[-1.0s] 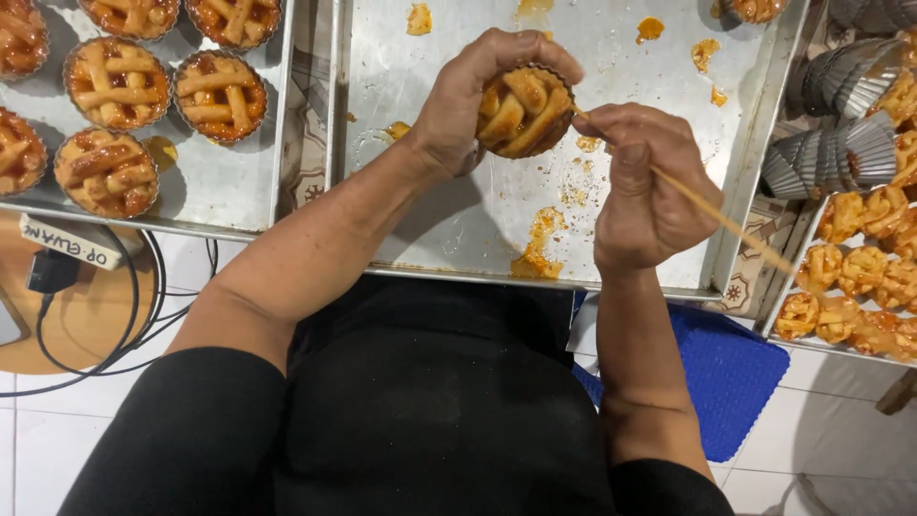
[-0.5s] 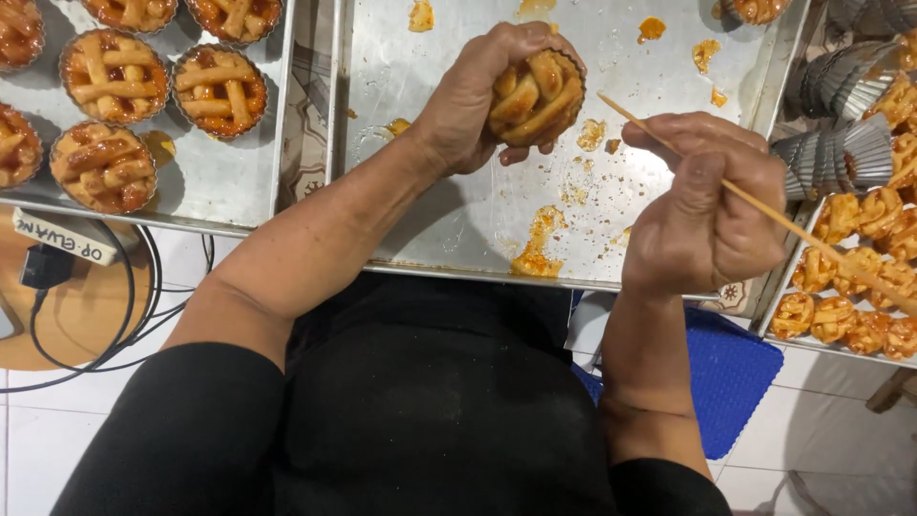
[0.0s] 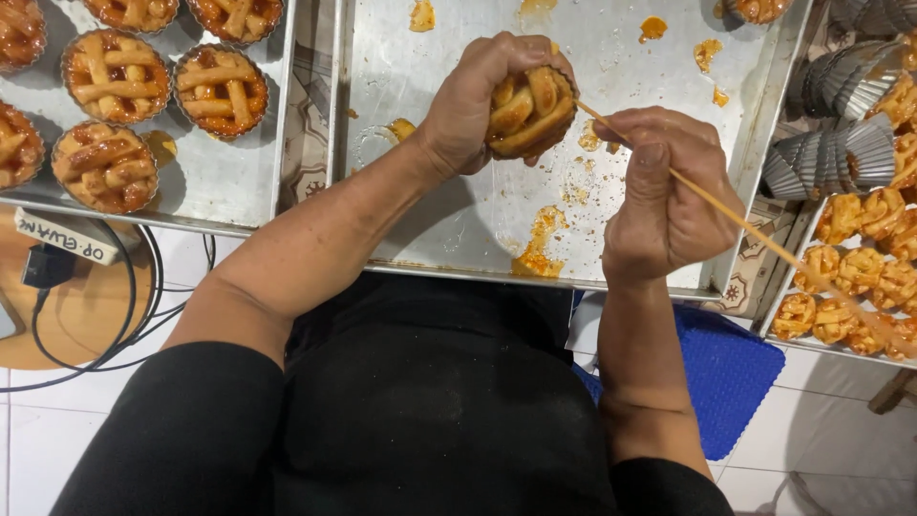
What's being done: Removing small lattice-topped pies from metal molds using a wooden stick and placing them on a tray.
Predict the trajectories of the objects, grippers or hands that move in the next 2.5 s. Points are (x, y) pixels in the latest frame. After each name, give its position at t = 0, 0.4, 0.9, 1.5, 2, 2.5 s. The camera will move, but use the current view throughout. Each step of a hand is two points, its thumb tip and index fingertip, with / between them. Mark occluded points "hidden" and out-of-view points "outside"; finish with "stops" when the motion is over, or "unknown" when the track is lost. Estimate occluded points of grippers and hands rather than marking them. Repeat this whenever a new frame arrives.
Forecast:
long thin wooden stick: (742, 224) (756, 207) (745, 215) (737, 224) (760, 160) (763, 166)
left hand: (541, 52)/(563, 89) (539, 61)/(548, 82) (544, 60)/(559, 88) (541, 58)/(555, 81) (543, 68)/(561, 109) (536, 67)/(564, 94)
right hand: (646, 138)/(632, 132) (681, 139)/(659, 145) (666, 146)/(649, 136) (659, 151)/(644, 141) (655, 116)/(630, 113) (680, 124)/(649, 123)

